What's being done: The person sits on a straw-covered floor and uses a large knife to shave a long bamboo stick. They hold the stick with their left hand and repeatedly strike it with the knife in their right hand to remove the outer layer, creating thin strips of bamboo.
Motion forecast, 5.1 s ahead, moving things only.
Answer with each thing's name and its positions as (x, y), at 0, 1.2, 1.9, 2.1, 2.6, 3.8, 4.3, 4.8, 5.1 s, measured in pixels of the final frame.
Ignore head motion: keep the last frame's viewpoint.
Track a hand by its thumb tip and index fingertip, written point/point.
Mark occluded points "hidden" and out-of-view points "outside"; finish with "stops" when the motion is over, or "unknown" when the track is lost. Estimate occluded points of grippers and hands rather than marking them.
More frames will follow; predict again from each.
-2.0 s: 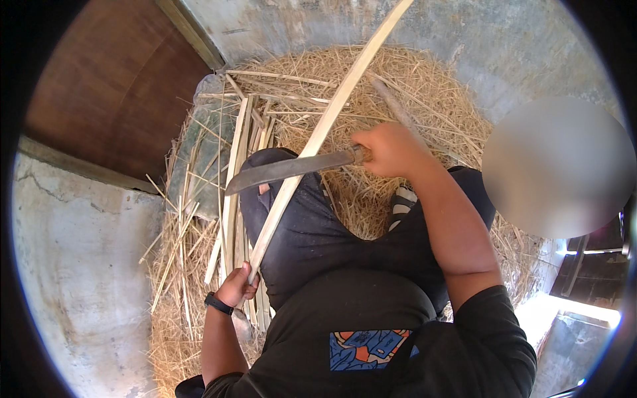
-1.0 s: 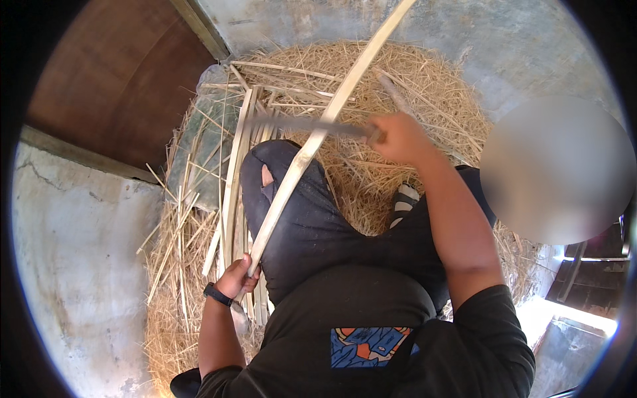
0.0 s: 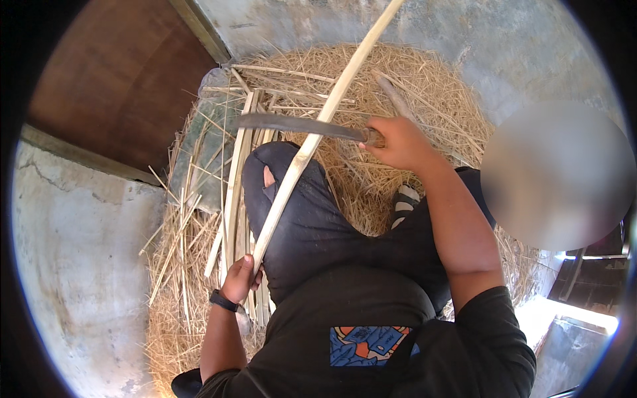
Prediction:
long pale bamboo strip: (318, 129) (326, 111) (329, 134) (340, 131) (357, 138) (369, 148) (373, 153) (374, 147) (374, 140)
large machete knife: (313, 126) (322, 103) (321, 130) (353, 97) (452, 53) (465, 70) (491, 75) (497, 74) (455, 91)
left hand: (248, 254)/(259, 270) (263, 259)/(254, 261) (258, 291)/(250, 291) (257, 287)/(248, 287) (253, 280)/(243, 278) (240, 268)/(230, 262) (239, 263)/(229, 261) (239, 262)/(232, 257) (244, 262)/(236, 253)
right hand: (365, 147)/(371, 134) (370, 141)/(376, 134) (387, 139)/(385, 128) (415, 114)/(414, 105) (485, 91)/(487, 86) (504, 117)/(503, 107) (514, 126)/(516, 117) (521, 123)/(523, 114) (504, 126)/(505, 115)

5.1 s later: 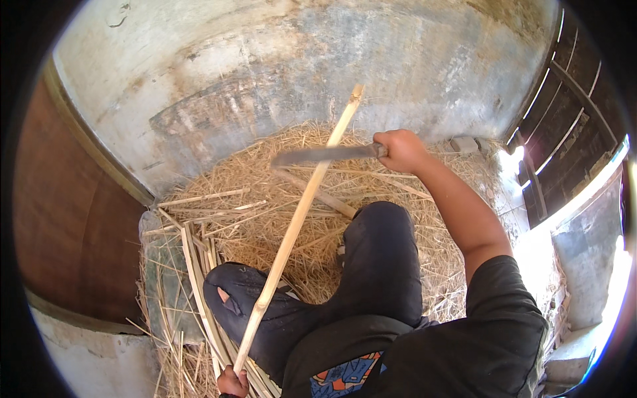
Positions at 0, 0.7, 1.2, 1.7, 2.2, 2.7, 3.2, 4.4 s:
long pale bamboo strip: (296, 225) (306, 215) (278, 210) (292, 220) (297, 223) (309, 220) (299, 224) (298, 226)
large machete knife: (330, 153) (390, 100) (392, 83) (327, 145) (331, 128) (407, 93) (362, 102) (353, 104)
right hand: (383, 152)/(380, 143) (397, 140)/(406, 139) (400, 130)/(408, 130) (380, 153)/(383, 141) (381, 139)/(378, 131) (409, 136)/(415, 135) (394, 137)/(397, 129) (383, 139)/(385, 132)

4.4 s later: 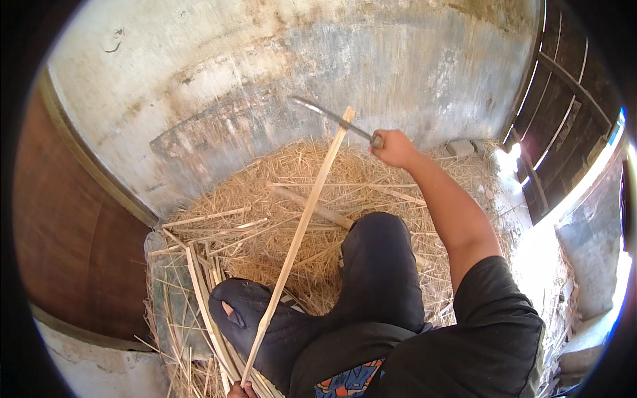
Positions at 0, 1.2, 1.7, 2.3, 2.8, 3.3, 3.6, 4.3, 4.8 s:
long pale bamboo strip: (297, 242) (294, 239) (300, 242) (298, 240) (303, 246) (306, 243) (309, 252) (305, 248) (303, 245)
large machete knife: (338, 119) (343, 111) (354, 110) (331, 134) (341, 126) (340, 134) (339, 158) (360, 122) (347, 140)
right hand: (370, 151)/(372, 144) (370, 143)/(370, 138) (377, 144)/(378, 136) (378, 158)/(374, 152) (386, 146)/(386, 139) (380, 172)/(383, 166) (385, 181)/(390, 173) (378, 172)/(384, 167) (373, 176)/(380, 172)

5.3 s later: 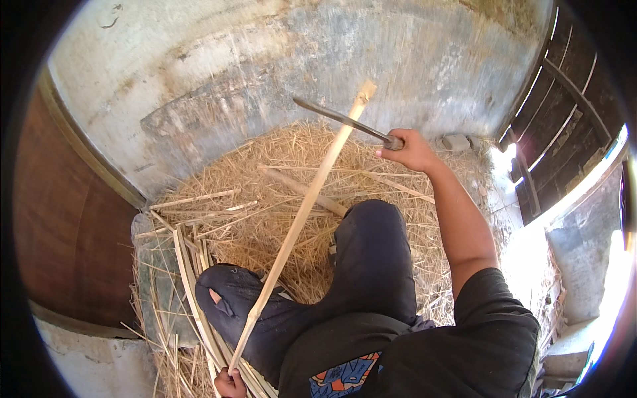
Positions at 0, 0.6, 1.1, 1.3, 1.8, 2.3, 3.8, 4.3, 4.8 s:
large machete knife: (348, 120) (362, 100) (370, 98) (379, 92) (364, 92) (361, 109) (364, 95) (366, 98) (339, 110)
right hand: (378, 156)/(386, 148) (385, 144)/(393, 139) (382, 144)/(392, 142) (383, 143)/(391, 139) (389, 137)/(398, 129) (390, 144)/(400, 135) (393, 131)/(404, 126) (392, 134)/(401, 129) (381, 138)/(387, 132)

